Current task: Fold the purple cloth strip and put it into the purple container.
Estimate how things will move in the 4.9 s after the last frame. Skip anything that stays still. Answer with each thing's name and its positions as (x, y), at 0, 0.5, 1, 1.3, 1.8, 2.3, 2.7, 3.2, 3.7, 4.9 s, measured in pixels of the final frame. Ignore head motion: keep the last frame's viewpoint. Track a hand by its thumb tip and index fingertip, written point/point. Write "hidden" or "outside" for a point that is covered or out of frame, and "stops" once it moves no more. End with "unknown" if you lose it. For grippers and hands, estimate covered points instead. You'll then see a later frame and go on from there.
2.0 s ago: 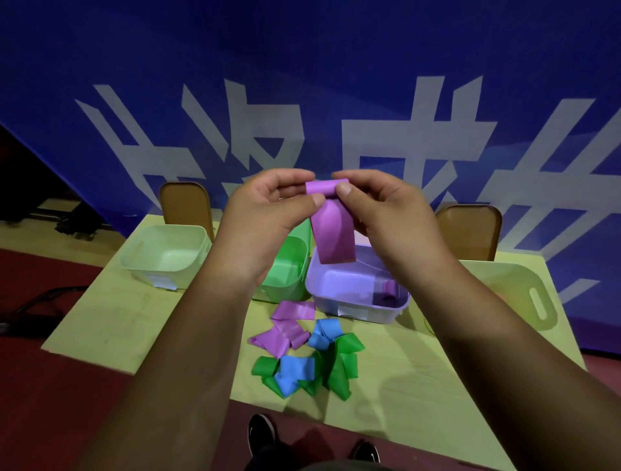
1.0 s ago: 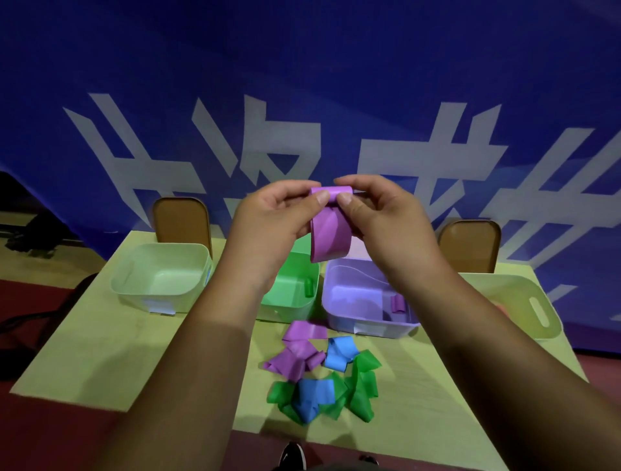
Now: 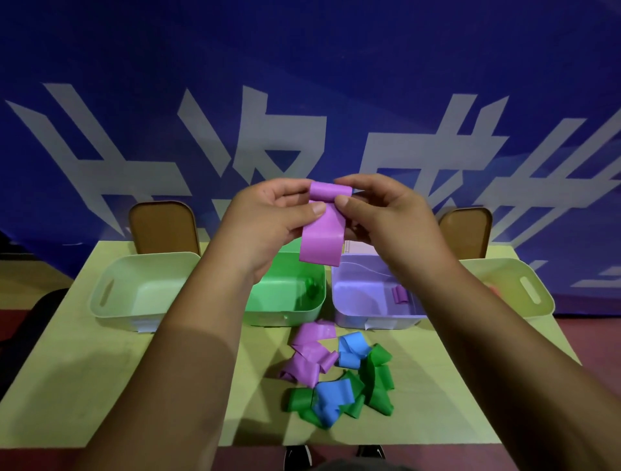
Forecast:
purple cloth strip: (325, 222) (309, 224) (310, 222) (304, 221) (306, 209) (319, 204) (345, 215) (377, 244) (396, 257) (391, 290)
left hand: (320, 211)/(315, 187) (308, 208)/(309, 181) (302, 197)/(301, 195) (296, 210)/(295, 195) (297, 211)/(295, 196) (309, 215)/(309, 198) (337, 222)/(336, 210) (376, 247)/(372, 241) (396, 258)/(389, 253) (377, 285)/(381, 287)
right hand: (345, 202)/(340, 187) (328, 198)/(324, 194) (319, 212)/(321, 194) (322, 207)/(318, 195) (323, 214)/(321, 197) (332, 214)/(334, 200) (348, 227)/(348, 209) (375, 257)/(382, 246) (397, 277)/(404, 263) (433, 281)/(424, 277)

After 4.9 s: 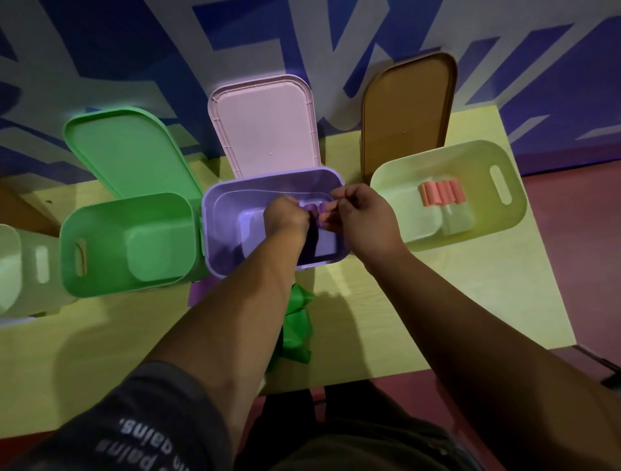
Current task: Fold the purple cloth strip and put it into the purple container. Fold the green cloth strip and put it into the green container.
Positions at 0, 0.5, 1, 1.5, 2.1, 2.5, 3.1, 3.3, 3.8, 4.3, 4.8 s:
purple cloth strip: (311, 212) (307, 224) stops
green cloth strip: (296, 323) (296, 323) (296, 323) (297, 326) (254, 298) (208, 232) (222, 227) (236, 289) (150, 165) (105, 188) (107, 192)
left hand: (293, 208)/(299, 209) (282, 212)/(285, 217) (256, 302)/(259, 315) (289, 357)/(292, 347) (234, 307)/(233, 315) (111, 267)/(135, 267) (61, 201)/(58, 219) (10, 196)/(73, 226) outside outside outside
right hand: (348, 206)/(336, 202) (343, 213)/(333, 207) (286, 289)/(274, 296) (298, 342)/(295, 342) (261, 306)/(253, 316) (285, 232)/(276, 265) (322, 154)/(309, 181) (293, 181)/(284, 196) (218, 223)/(216, 225) (52, 235)/(99, 197) (45, 238)/(85, 197)

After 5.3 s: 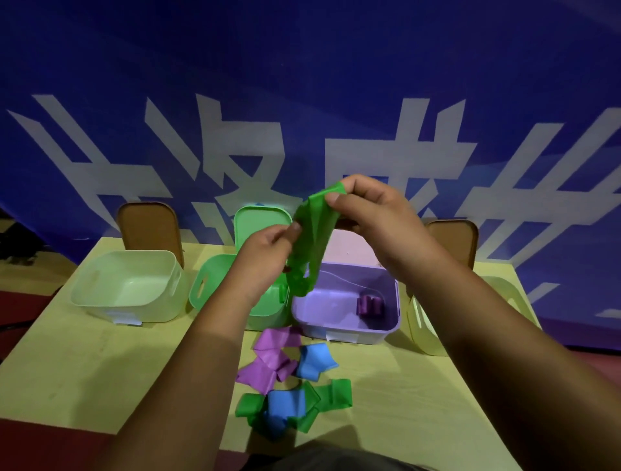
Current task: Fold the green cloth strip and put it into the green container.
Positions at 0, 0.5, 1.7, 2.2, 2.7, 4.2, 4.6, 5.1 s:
green cloth strip: (311, 236) (339, 253) (362, 96) outside outside outside outside outside
left hand: (296, 220)/(307, 235) (311, 246)/(324, 209) outside unknown
right hand: (332, 198)/(327, 206) (349, 209)/(341, 218) outside unknown

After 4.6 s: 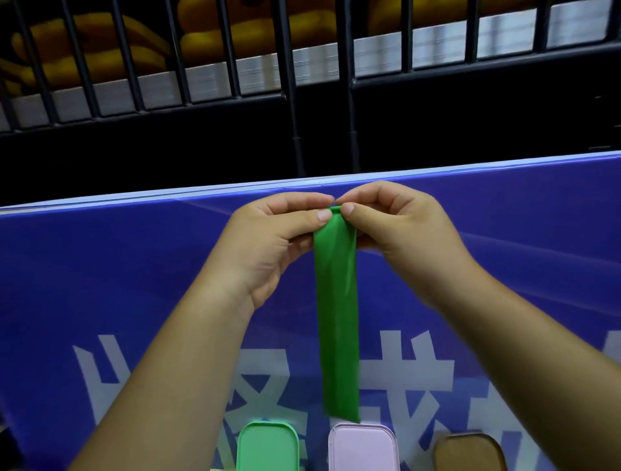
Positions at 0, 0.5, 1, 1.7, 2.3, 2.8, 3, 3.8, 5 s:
green cloth strip: (338, 309) (341, 304) (345, 325) (332, 334) (358, 376) (371, 437) (346, 454) (263, 451) outside
left hand: (324, 220)/(329, 206) (325, 228)/(328, 204) (324, 240)/(326, 219) (323, 258)/(320, 236) (348, 319)/(347, 305) (346, 384)/(344, 370) (337, 403)/(335, 385) (263, 408)/(264, 391) (215, 429)/(216, 407)
right hand: (351, 212)/(342, 210) (344, 218)/(340, 215) (344, 233)/(338, 225) (346, 252)/(337, 250) (368, 309)/(364, 304) (369, 378)/(364, 364) (361, 389)/(355, 378) (281, 399)/(280, 390) (236, 418)/(238, 408)

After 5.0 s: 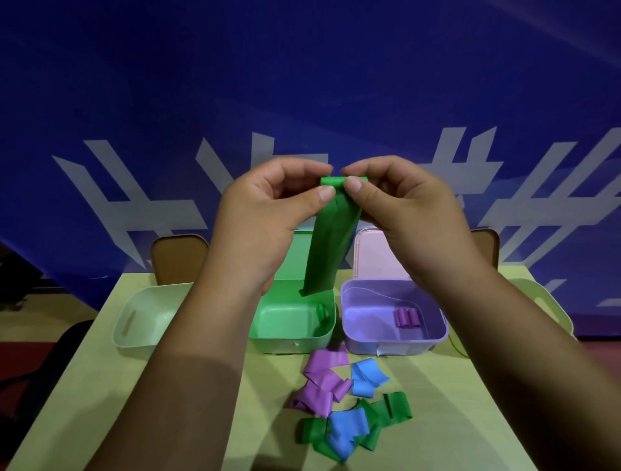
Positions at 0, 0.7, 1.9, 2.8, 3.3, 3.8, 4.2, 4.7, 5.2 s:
green cloth strip: (330, 234) (349, 246) (339, 250) (344, 250) (346, 244) (363, 229) (385, 215) (409, 219) (441, 221)
left hand: (325, 197)/(324, 173) (332, 214)/(328, 189) (330, 225)/(326, 201) (327, 233)/(315, 203) (329, 227)/(315, 197) (343, 219)/(336, 195) (360, 205)/(355, 193) (391, 207)/(384, 196) (422, 217)/(420, 196)
right hand: (351, 183)/(348, 175) (361, 202)/(356, 192) (362, 211)/(352, 199) (354, 217)/(345, 203) (358, 213)/(344, 203) (373, 204)/(361, 192) (392, 195)/(382, 180) (415, 203)/(410, 189) (449, 207)/(442, 198)

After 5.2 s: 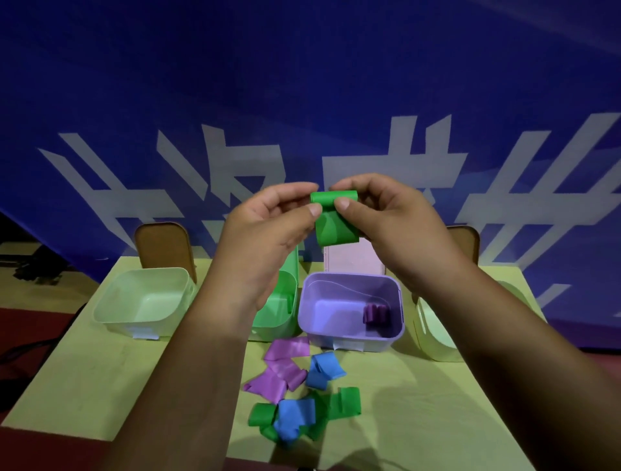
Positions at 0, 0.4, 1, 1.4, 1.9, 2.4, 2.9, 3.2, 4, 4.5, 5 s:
green cloth strip: (334, 217) (350, 211) (319, 198) (311, 199) (348, 230) (430, 264) (475, 305) (474, 292) (287, 298) (263, 300) hidden
left hand: (313, 212)/(314, 191) (340, 206)/(343, 187) (308, 202)/(311, 195) (304, 201)/(304, 194) (346, 235)/(349, 222) (425, 269)/(423, 259) (479, 305)/(468, 298) (475, 292)/(466, 286) (288, 299)/(283, 292) (265, 298)/(260, 295) (274, 302)/(275, 306)
right hand: (341, 202)/(334, 193) (367, 196)/(358, 191) (318, 207)/(322, 193) (313, 205)/(320, 192) (342, 241)/(350, 231) (418, 273)/(429, 267) (507, 311)/(501, 314) (493, 297)/(487, 296) (306, 305)/(295, 300) (293, 297)/(281, 293) (297, 293)/(285, 292)

